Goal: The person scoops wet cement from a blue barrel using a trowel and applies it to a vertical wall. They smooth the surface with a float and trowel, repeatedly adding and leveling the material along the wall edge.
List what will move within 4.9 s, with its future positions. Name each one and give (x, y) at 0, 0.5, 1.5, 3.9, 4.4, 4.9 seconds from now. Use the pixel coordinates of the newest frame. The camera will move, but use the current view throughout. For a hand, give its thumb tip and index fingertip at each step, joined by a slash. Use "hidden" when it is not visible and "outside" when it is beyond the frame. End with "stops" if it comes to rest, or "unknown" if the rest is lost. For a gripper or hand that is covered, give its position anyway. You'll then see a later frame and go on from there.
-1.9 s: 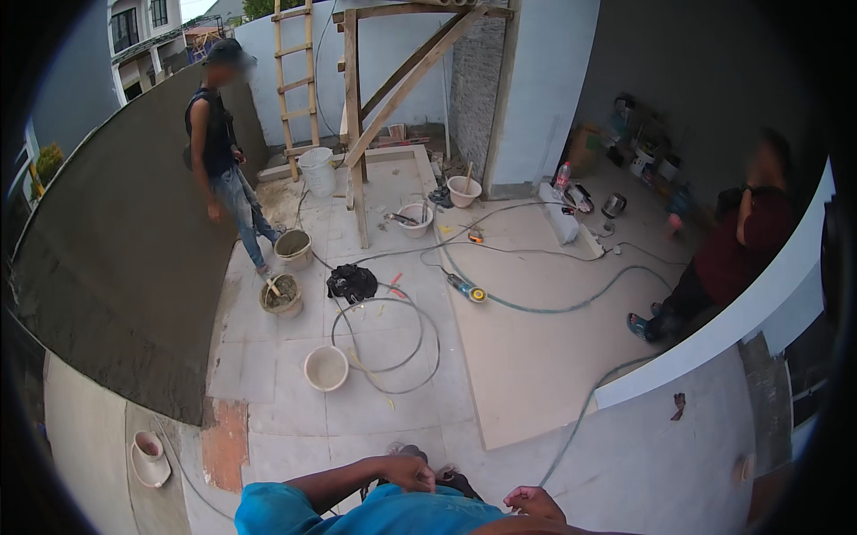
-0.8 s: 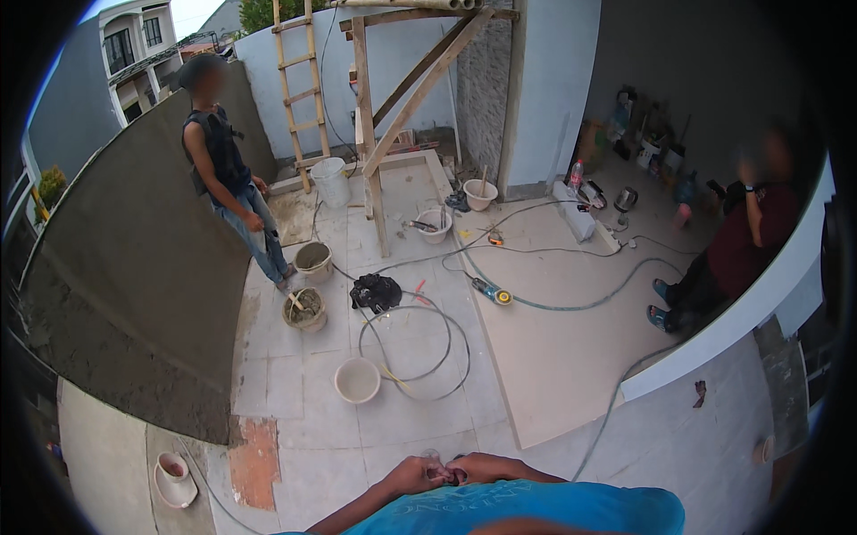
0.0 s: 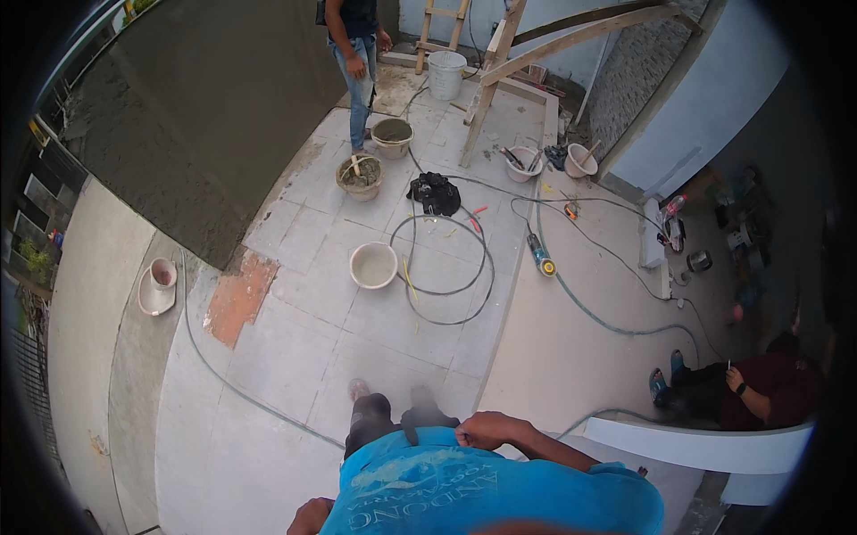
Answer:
left hand: (340, 511)/(337, 508) (322, 522)/(319, 521) (175, 440)/(181, 447) unknown
right hand: (467, 451)/(469, 447) (407, 445)/(408, 439) (164, 330)/(164, 331) unknown

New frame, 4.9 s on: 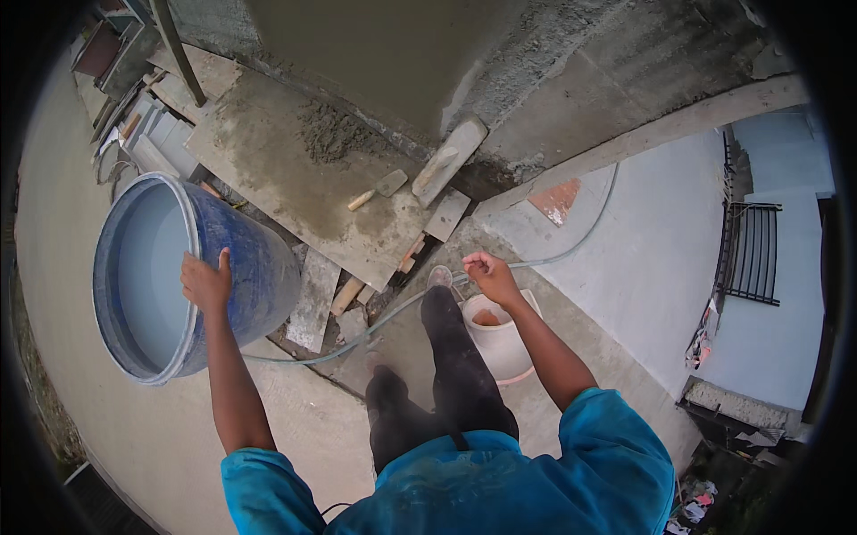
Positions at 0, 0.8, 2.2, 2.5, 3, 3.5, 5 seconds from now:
long plastering float with pale handle: (449, 160) (455, 178) (231, 5) (180, 6) outside outside (225, 77)
metal trowel with wooden handle: (379, 190) (379, 190) (379, 190) (379, 190) (379, 190) (379, 190) (311, 168)
left hand: (221, 251)/(187, 251) (196, 242)/(182, 253) (158, 167)/(157, 169) (144, 81)/(146, 86) outside (227, 15)/(238, 9) (216, 85)/(224, 79)
right hand: (469, 269)/(466, 264) (435, 186)/(448, 189) (232, 36)/(246, 29) (190, 32)/(200, 23) outside (236, 5)/(249, 8) (296, 180)/(291, 188)

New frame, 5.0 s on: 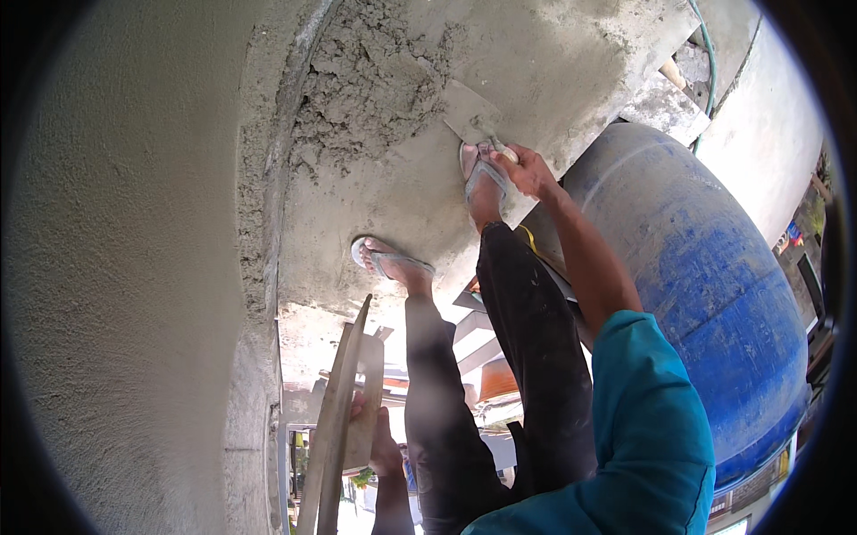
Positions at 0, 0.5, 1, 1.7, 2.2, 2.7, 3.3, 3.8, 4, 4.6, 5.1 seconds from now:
long plastering float with pale handle: (351, 399) (342, 400) (344, 390) (342, 397) (338, 404) (315, 514) outside outside outside outside outside
metal trowel with wooden handle: (481, 124) (450, 82) (461, 101) (486, 105) (493, 134) hidden hidden hidden hidden hidden hidden
left hand: (379, 411)/(356, 399) (370, 409)/(350, 399) (375, 402)/(354, 394) (371, 406)/(351, 399) (363, 411)/(350, 402) (371, 503)/(341, 499) outside outside outside outside outside
right hand: (491, 148)/(498, 152) (478, 122)/(487, 118) (490, 128)/(502, 124) (492, 128)/(506, 123) (494, 141)/(494, 159) (499, 372)/(459, 376) unknown

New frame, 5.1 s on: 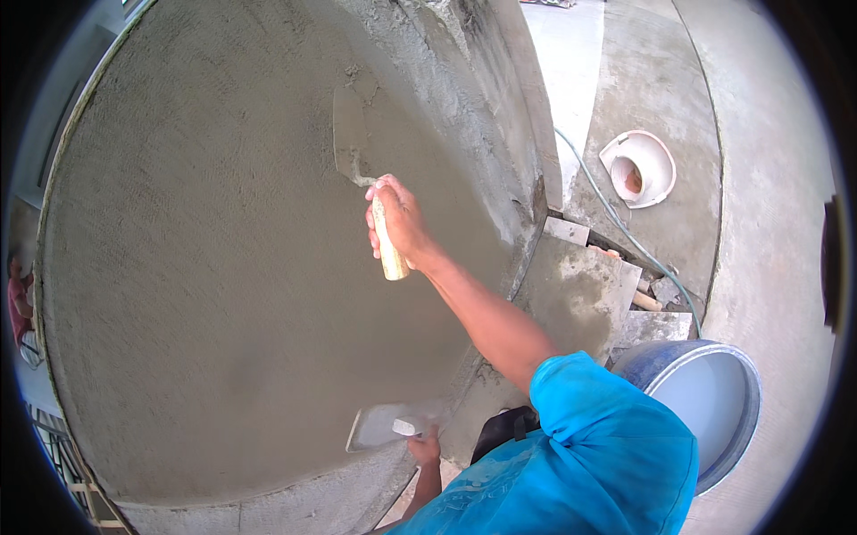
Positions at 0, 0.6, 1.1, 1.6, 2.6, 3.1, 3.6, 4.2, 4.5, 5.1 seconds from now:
long plastering float with pale handle: (398, 425) (390, 385) (340, 234) (289, 120) (297, 105) (288, 110) (303, 153) (274, 91) (209, 74) (144, 145)
metal trowel with wooden handle: (360, 163) (317, 63) (454, 117) (505, 62) (511, 62) (509, 61) (494, 62) (483, 53) (478, 43) (459, 42)
left hand: (435, 424)/(422, 417) (436, 393)/(425, 383) (429, 289)/(411, 272) (361, 127)/(354, 132) (352, 96)/(337, 111) (339, 95)/(326, 112) (352, 140)/(348, 161) (223, 119)/(241, 122) (143, 120)/(161, 110) (68, 228)/(75, 232)
right hand: (380, 174)/(374, 189) (330, 82)/(323, 101) (485, 130)/(477, 150) (533, 63)/(523, 81) (531, 55)/(520, 74) (530, 53)/(523, 72) (521, 61)/(511, 77) (513, 54)/(503, 74) (508, 44)/(498, 63) (486, 48)/(472, 69)

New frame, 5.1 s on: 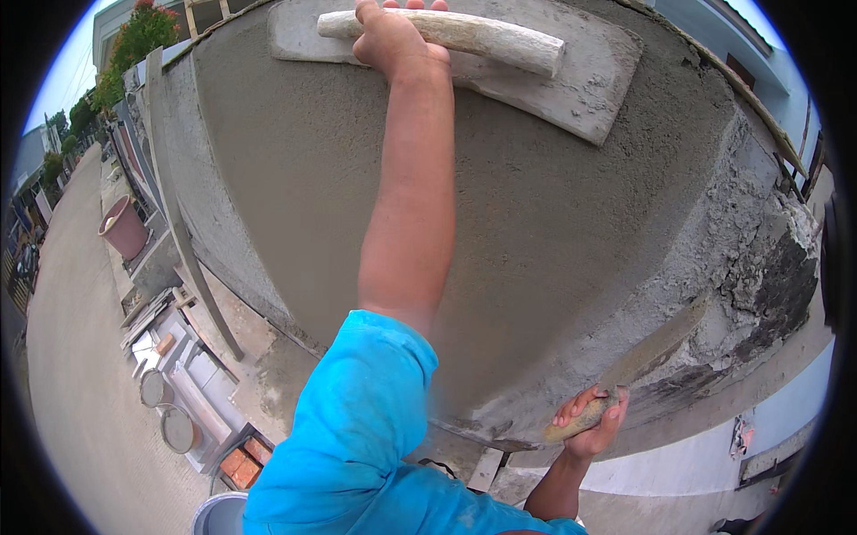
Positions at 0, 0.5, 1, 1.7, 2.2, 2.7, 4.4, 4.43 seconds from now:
long plastering float with pale handle: (462, 51) (400, 129) (316, 30) (231, 190) (207, 153) (195, 143) (211, 72) (207, 80)
metal trowel with wooden handle: (627, 374) (579, 340) (475, 280) (343, 247) (311, 244) (303, 244) (267, 206) (269, 211)
left hand: (346, 1)/(358, 4) (331, 97)/(354, 103) (222, 29)/(230, 25) (224, 184)/(224, 192) (201, 133)/(192, 138) (191, 117)/(184, 119) (212, 69)/(204, 64) (204, 76)/(197, 73)
right hand: (616, 406)/(596, 390) (577, 376)/(556, 360) (470, 320)/(455, 309) (327, 281)/(335, 285) (292, 275)/(307, 283) (285, 270)/(298, 279) (239, 241)/(258, 253) (241, 245)/(260, 256)

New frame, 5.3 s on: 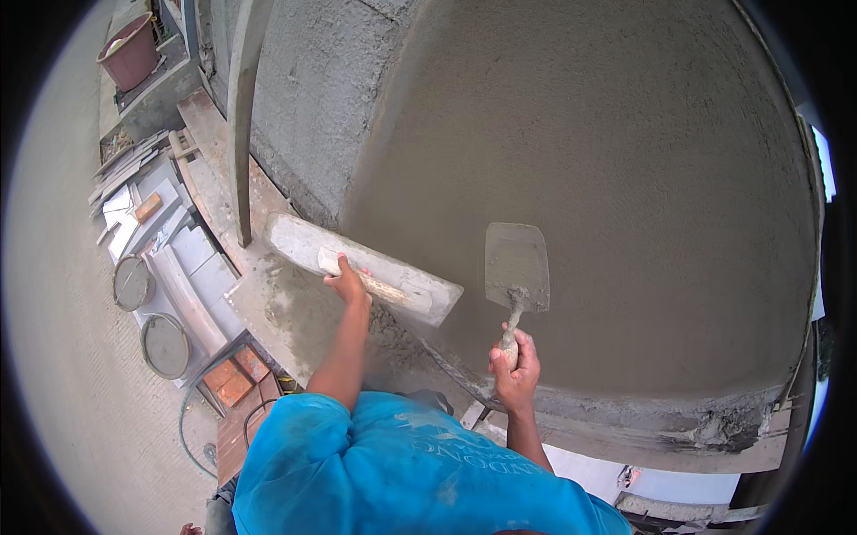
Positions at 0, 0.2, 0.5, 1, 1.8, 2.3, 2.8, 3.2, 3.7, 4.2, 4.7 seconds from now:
long plastering float with pale handle: (364, 270) (335, 297) (280, 327) (277, 391) (221, 417) (163, 373) (181, 183) (227, 139) (256, 146) (252, 206) (253, 226)
metal trowel with wooden handle: (516, 292) (538, 319) (496, 353) (494, 393) (432, 306) (414, 295) (403, 319) (374, 308) (336, 305) (303, 248) (326, 253)
left hand: (340, 254)/(332, 269) (305, 283)/(303, 304) (282, 317)/(278, 336) (289, 377)/(284, 390) (244, 393)/(244, 412) (180, 345)/(176, 365) (226, 192)/(202, 180) (254, 164)/(240, 142) (264, 174)/(267, 153) (248, 215)/(248, 210) (250, 233)/(252, 224)
right hand: (496, 350)/(510, 328) (492, 351)/(504, 336) (488, 388)/(495, 377) (495, 415)/(502, 404) (442, 336)/(445, 320) (419, 320)/(425, 307) (402, 337)/(411, 333) (370, 318)/(381, 320) (322, 313)/(335, 322) (293, 256)/(299, 261) (313, 260)/(315, 263)

